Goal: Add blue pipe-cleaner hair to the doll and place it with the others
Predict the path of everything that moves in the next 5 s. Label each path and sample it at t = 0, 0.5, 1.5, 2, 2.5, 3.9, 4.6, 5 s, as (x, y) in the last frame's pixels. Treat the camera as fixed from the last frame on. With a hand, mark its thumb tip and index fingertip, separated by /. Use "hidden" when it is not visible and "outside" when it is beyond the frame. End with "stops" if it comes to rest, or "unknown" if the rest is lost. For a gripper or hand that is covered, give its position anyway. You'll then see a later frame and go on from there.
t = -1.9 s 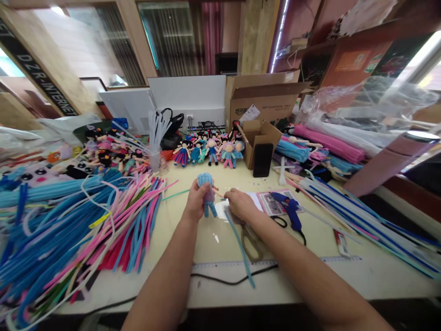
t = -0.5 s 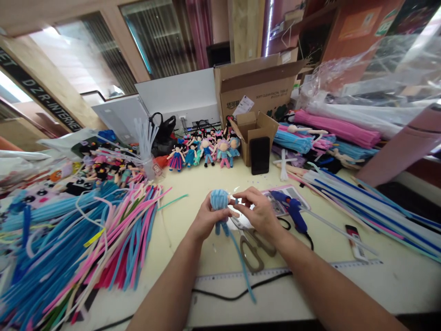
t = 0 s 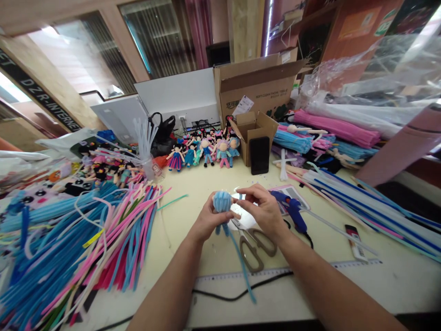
right hand: (237, 201)/(235, 193) (234, 205)/(231, 195) (235, 204)/(234, 200) (240, 200)/(235, 197) (239, 200)/(233, 198) (238, 202)/(229, 201) stops

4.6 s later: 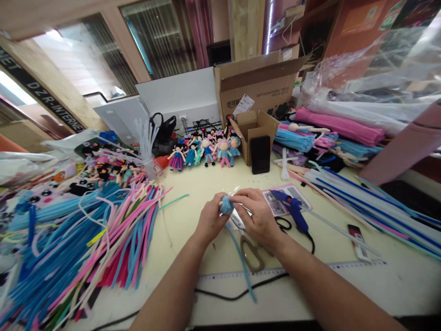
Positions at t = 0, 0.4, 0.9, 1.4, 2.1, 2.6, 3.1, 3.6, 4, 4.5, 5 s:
pipe-cleaner doll with light blue hair: (226, 206) (226, 207) (225, 207) (222, 205) (224, 206) (223, 205) (225, 207) (225, 207) (224, 207) (212, 199) (218, 200)
left hand: (229, 211)/(228, 199) (229, 211)/(230, 199) (230, 212)/(229, 199) (235, 211)/(226, 197) (230, 210)/(225, 197) (236, 212)/(227, 198) (239, 217)/(231, 202) (239, 216)/(231, 201) (238, 216)/(231, 201) (225, 204)/(217, 188) (230, 209)/(222, 195)
right hand: (236, 204)/(226, 199) (236, 204)/(228, 201) (231, 209)/(226, 202) (246, 195)/(235, 189) (242, 207)/(223, 197) (242, 199)/(232, 192) (236, 203)/(232, 199) (241, 196)/(233, 197) (239, 197)/(229, 199) (238, 202)/(240, 207) (339, 249)/(340, 250)

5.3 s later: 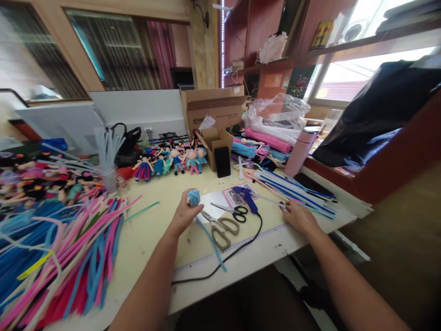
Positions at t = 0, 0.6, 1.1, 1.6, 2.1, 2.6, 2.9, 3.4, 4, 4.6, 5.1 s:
pipe-cleaner doll with light blue hair: (194, 199) (189, 198) (193, 200) (195, 202) (197, 203) (195, 202) (195, 202) (196, 203) (195, 202) (195, 202) (197, 207)
red, white and black lighter: (284, 206) (231, 202) (209, 192) (212, 193) (212, 194) (212, 193) (212, 193) (212, 194) (212, 194) (211, 195) (216, 187)
right hand: (285, 212)/(286, 207) (236, 207)/(234, 210) (210, 190)/(207, 201) (206, 200)/(205, 198) (207, 202)/(206, 198) (208, 201)/(207, 197) (207, 201)/(206, 198) (207, 202)/(206, 198) (206, 203)/(206, 199) (205, 204)/(205, 200) (212, 191)/(212, 191)

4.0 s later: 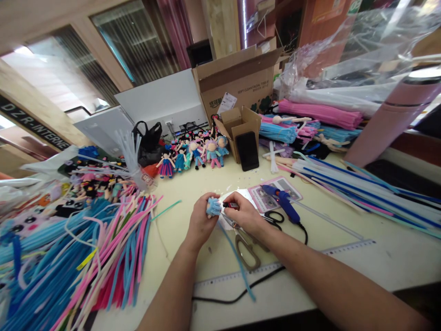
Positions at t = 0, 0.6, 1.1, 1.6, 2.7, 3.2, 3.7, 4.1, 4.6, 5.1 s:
pipe-cleaner doll with light blue hair: (214, 207) (213, 207) (211, 223) (207, 207) (211, 205) (211, 205) (209, 205) (208, 204) (209, 205) (204, 202)
red, white and black lighter: (230, 205) (229, 207) (236, 197) (229, 207) (229, 207) (228, 208) (227, 210) (226, 211) (226, 210) (230, 205)
left hand: (218, 211)/(216, 197) (217, 211)/(215, 196) (220, 220)/(213, 203) (213, 209)/(207, 195) (215, 211)/(211, 195) (216, 210)/(210, 195) (215, 208)/(208, 194) (215, 209)/(208, 194) (213, 211)/(208, 194) (214, 205)/(203, 193)
right hand: (226, 210)/(225, 204) (225, 212)/(224, 206) (232, 197)/(232, 195) (224, 211)/(225, 205) (225, 211)/(223, 207) (224, 211)/(224, 207) (222, 214)/(224, 210) (223, 215)/(222, 211) (223, 215)/(223, 210) (222, 210)/(224, 203)

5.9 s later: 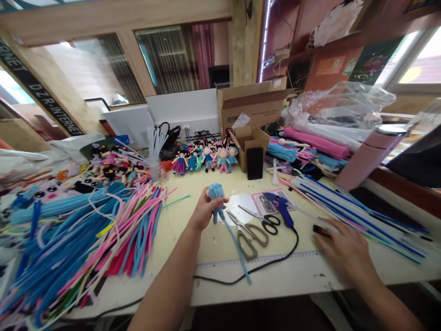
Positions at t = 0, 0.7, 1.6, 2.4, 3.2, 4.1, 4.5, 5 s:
pipe-cleaner doll with light blue hair: (216, 198) (222, 199) (232, 197) (231, 197) (231, 201) (232, 201) (231, 199) (229, 210)
left hand: (224, 198)/(219, 190) (230, 202)/(227, 193) (232, 203)/(225, 184) (230, 202)/(227, 194) (228, 196)/(226, 195) (235, 207)/(229, 193) (230, 201)/(227, 193) (227, 197)/(221, 195)
right hand: (320, 235)/(318, 223) (242, 188)/(237, 186) (236, 195)/(235, 188) (234, 203)/(233, 190) (235, 197)/(234, 192) (232, 203)/(233, 191) (238, 195)/(234, 191) (238, 194)/(238, 197)

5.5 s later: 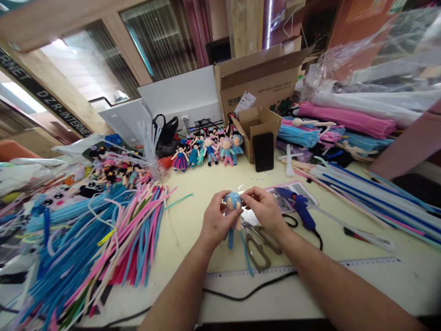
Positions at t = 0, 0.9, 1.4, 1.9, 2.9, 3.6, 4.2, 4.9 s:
pipe-cleaner doll with light blue hair: (233, 211) (227, 213) (224, 214) (224, 215) stops
left hand: (239, 209)/(231, 194) (233, 206)/(235, 194) (225, 195)/(233, 193) (226, 196)/(233, 195) (231, 202)/(239, 196) (229, 201)/(237, 194) stops
right hand: (241, 194)/(243, 198) (242, 200)/(238, 202) (247, 192)/(242, 189) (244, 194)/(241, 194) (244, 198)/(242, 202) stops

